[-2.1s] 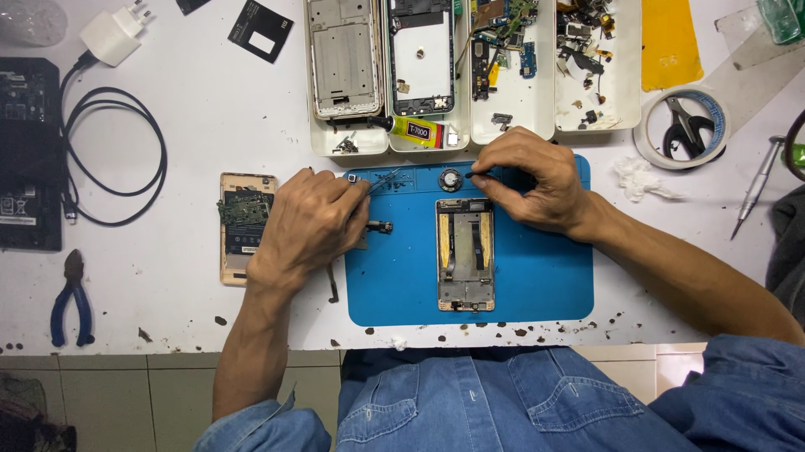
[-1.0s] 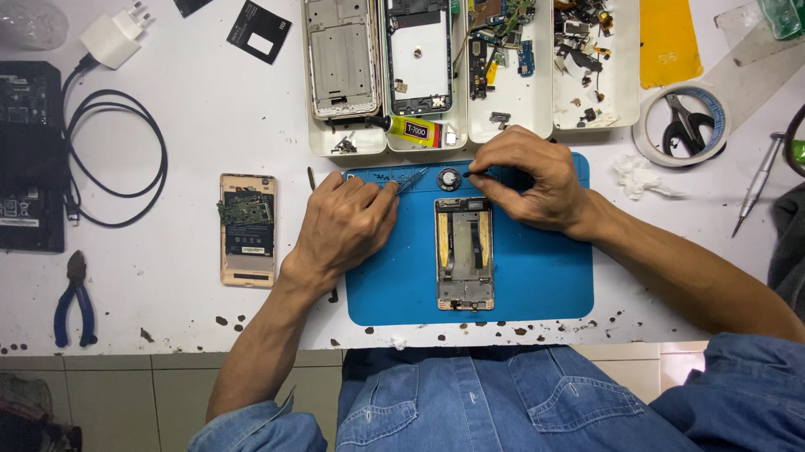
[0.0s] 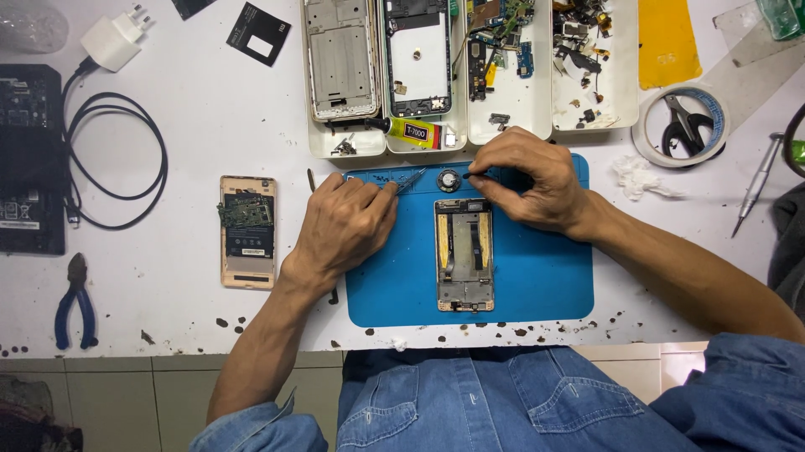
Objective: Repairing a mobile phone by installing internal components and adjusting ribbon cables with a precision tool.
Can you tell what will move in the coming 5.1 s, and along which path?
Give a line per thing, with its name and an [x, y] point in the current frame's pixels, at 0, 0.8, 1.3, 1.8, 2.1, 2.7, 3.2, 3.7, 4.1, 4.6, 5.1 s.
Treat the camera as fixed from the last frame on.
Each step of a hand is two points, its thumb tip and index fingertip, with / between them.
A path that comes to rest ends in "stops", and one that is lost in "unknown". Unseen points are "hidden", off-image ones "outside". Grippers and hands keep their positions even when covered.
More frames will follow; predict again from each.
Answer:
dark metal tweezers: [395, 192] [395, 194] [390, 192] [383, 192] [351, 197] [360, 209] [364, 213] [380, 252] [385, 258] [397, 254] [392, 257]
black-handled precision screwdriver: [497, 175] [497, 175] [498, 174] [498, 175] [495, 173] [496, 173] [497, 172] [496, 178] [497, 185] [501, 193] [499, 197]
left hand: [395, 195]/[394, 189] [397, 193]/[395, 192] [394, 194]/[392, 190] [387, 192]/[385, 191] [358, 196]/[353, 199] [368, 207]/[362, 209] [372, 214]/[371, 207] [388, 260]/[385, 241] [397, 268]/[386, 255] [400, 270]/[392, 251] [439, 240]/[440, 198]
right hand: [472, 174]/[469, 168] [470, 174]/[470, 170] [471, 174]/[469, 169] [471, 173]/[470, 169] [472, 173]/[469, 168] [472, 174]/[469, 168] [472, 174]/[470, 168] [469, 183]/[469, 177] [468, 193]/[468, 183] [478, 201]/[472, 190] [492, 198]/[483, 190]

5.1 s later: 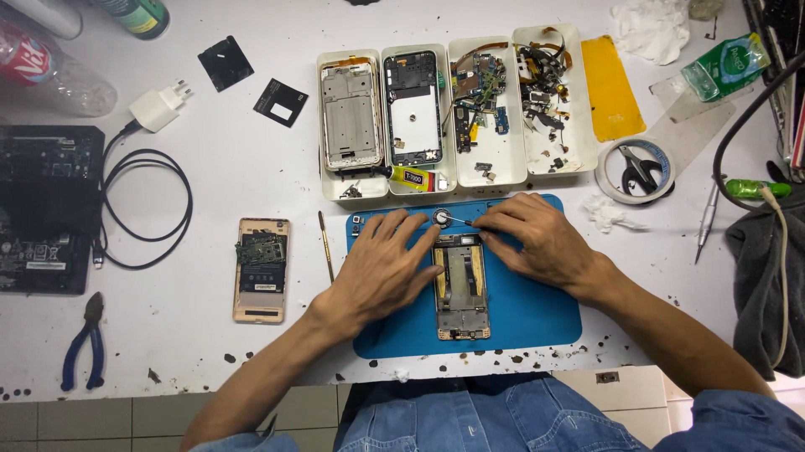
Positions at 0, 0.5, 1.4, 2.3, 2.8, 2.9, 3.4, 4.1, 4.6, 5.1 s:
black-handled precision screwdriver: [488, 229] [484, 223] [495, 219] [494, 221] [500, 217] [498, 216] [502, 223] [499, 220] [500, 225] [491, 224]
right hand: [482, 229]/[474, 222] [482, 220]/[477, 218] [485, 218]/[484, 214] [486, 221]/[484, 217] [493, 213]/[492, 211] [491, 215]/[490, 212] [494, 223]/[493, 221] [491, 222]/[489, 216] [493, 228]/[490, 224] [483, 225]/[477, 220]

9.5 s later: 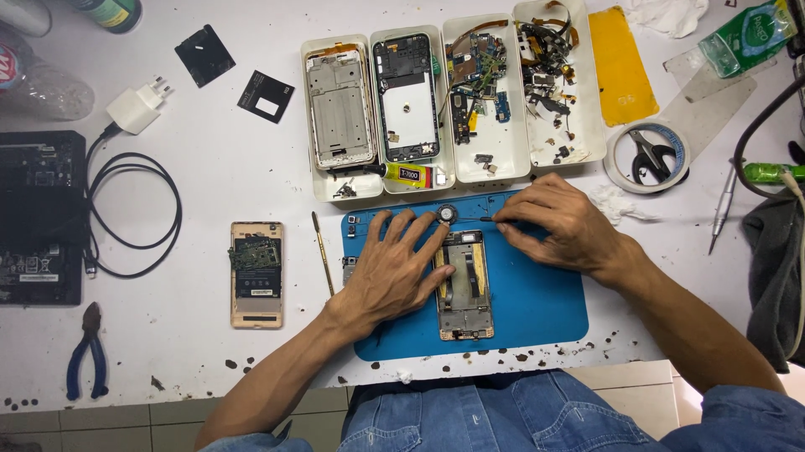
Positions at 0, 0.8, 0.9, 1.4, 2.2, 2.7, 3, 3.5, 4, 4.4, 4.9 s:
right hand: [496, 223]/[495, 223] [494, 223]/[494, 224] [494, 223]/[493, 224] [490, 225]/[484, 222] [491, 225]/[476, 219] [489, 222]/[474, 214] [492, 221]/[479, 216] [492, 217]/[485, 213] [493, 225]/[491, 220] [490, 224]/[485, 221] [495, 224]/[493, 220]

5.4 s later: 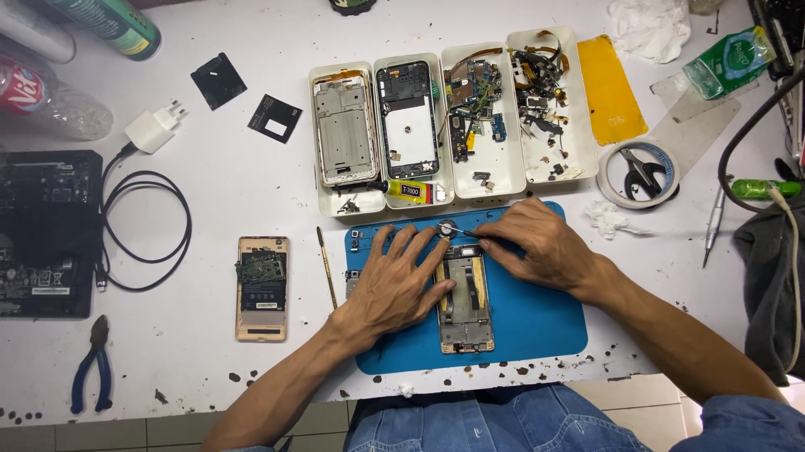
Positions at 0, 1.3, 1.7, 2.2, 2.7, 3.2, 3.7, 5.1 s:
black-handled precision screwdriver: [492, 237] [505, 233] [513, 241] [502, 247] [520, 219] [463, 227] [457, 233] [455, 229]
left hand: [452, 280]/[447, 243] [451, 281]/[447, 244] [450, 281]/[447, 243] [452, 317]/[447, 315] [466, 332]/[468, 301] [467, 345]/[465, 323] [463, 348]/[471, 320] [456, 330]/[464, 324]
right hand: [485, 239]/[476, 231] [492, 235]/[491, 234] [503, 234]/[511, 236] [485, 249]/[488, 247] [508, 217]/[502, 213] [454, 224]/[446, 224] [450, 242]/[443, 234] [451, 226]/[440, 221]

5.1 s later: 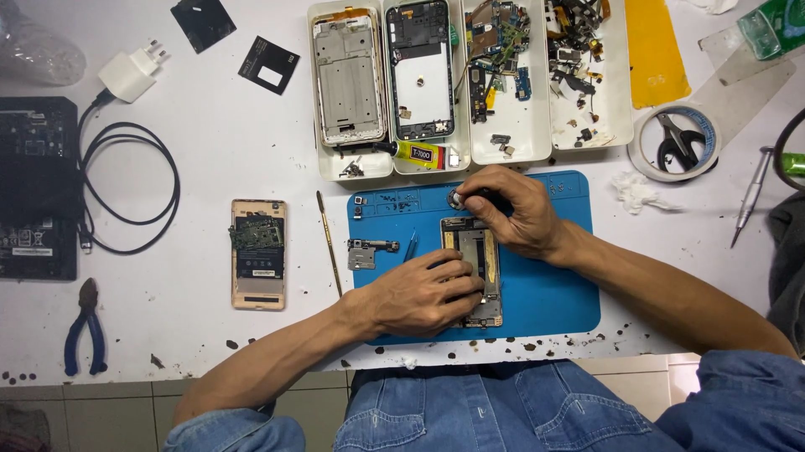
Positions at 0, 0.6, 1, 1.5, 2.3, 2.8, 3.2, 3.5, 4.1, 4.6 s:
black-handled precision screwdriver: [473, 200] [463, 207] [461, 208] [458, 211] [449, 223] stops
right hand: [468, 196]/[456, 190] [448, 205]/[441, 202] [446, 205]/[439, 203] [441, 211]/[435, 209] [442, 218]/[432, 217] [444, 218]/[432, 217] [448, 217]/[434, 216] [447, 218]/[433, 220] stops

